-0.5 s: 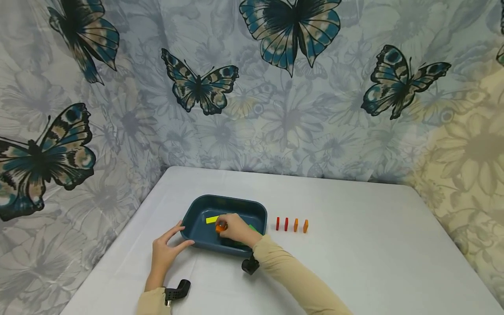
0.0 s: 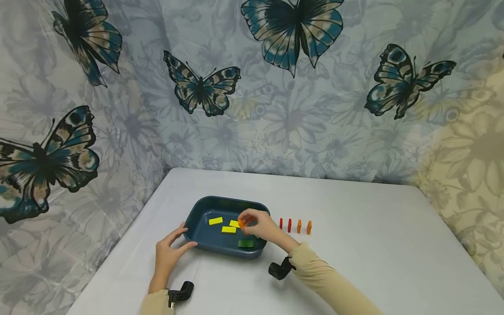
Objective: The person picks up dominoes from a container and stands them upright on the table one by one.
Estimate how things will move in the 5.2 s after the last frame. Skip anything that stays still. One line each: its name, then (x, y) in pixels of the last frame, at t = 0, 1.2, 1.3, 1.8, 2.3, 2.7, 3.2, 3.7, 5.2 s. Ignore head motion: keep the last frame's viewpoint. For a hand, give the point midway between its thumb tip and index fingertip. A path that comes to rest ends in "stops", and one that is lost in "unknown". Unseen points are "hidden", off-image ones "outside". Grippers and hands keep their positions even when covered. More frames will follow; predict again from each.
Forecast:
orange domino: (243, 224) (311, 213) (315, 213) (320, 227) stops
right hand: (247, 226) (318, 212) (323, 212) (327, 226) (326, 228) (326, 228) (328, 222) (314, 195) (246, 244)

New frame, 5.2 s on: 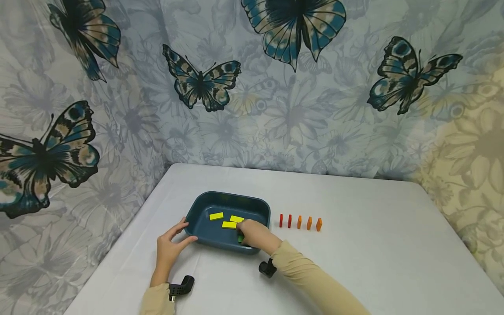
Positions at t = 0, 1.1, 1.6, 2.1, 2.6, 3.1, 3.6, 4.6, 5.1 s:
green domino: (240, 237) (243, 220) (267, 219) (279, 229) (283, 239) stops
right hand: (246, 240) (249, 221) (273, 220) (286, 231) (290, 239) (290, 240) (290, 242) (277, 218) (252, 216)

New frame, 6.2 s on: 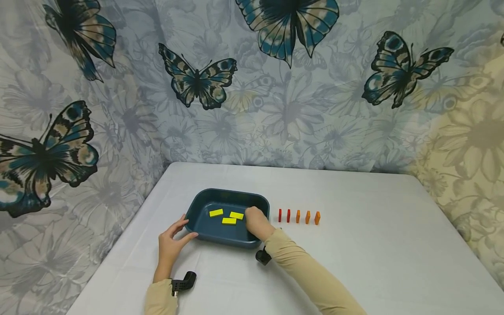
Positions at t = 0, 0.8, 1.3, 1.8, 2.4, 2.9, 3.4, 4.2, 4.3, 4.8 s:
green domino: hidden (243, 214) (266, 205) (288, 220) (290, 230) stops
right hand: (255, 221) (248, 209) (273, 205) (293, 218) (297, 229) (297, 232) (297, 231) (290, 210) (287, 204) (259, 185)

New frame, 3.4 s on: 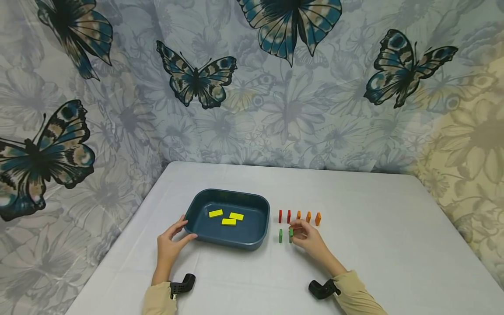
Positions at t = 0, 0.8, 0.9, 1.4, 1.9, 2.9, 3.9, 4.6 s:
right hand: (298, 233) (291, 212) (288, 205) (259, 186) (239, 192) (228, 217) (232, 226) (234, 224)

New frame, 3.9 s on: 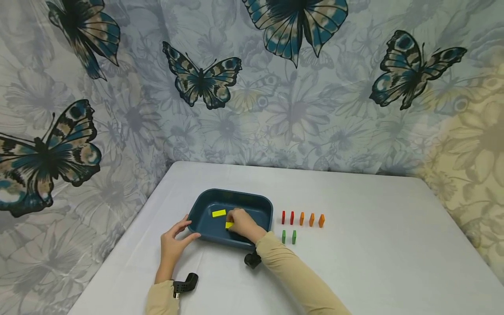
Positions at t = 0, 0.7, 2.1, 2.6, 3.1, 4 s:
yellow domino: (229, 225) (233, 224) (270, 219) (293, 220) (305, 228) (304, 237)
right hand: (235, 227) (238, 224) (276, 218) (298, 220) (311, 229) (311, 237)

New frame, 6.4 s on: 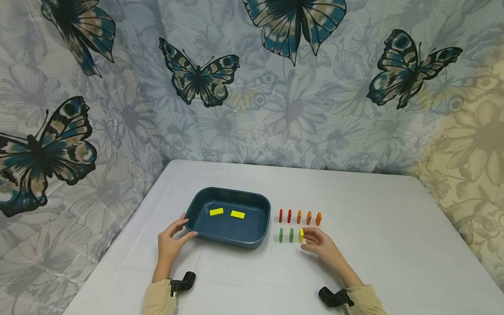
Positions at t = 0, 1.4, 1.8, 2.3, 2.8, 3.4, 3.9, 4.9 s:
yellow domino: (238, 214) (238, 214) (238, 214) (233, 214) (231, 220) (237, 220) (283, 222) (315, 237)
right hand: (308, 238) (247, 197) (236, 209) (237, 220) (238, 220) (241, 221) (287, 220) (320, 235)

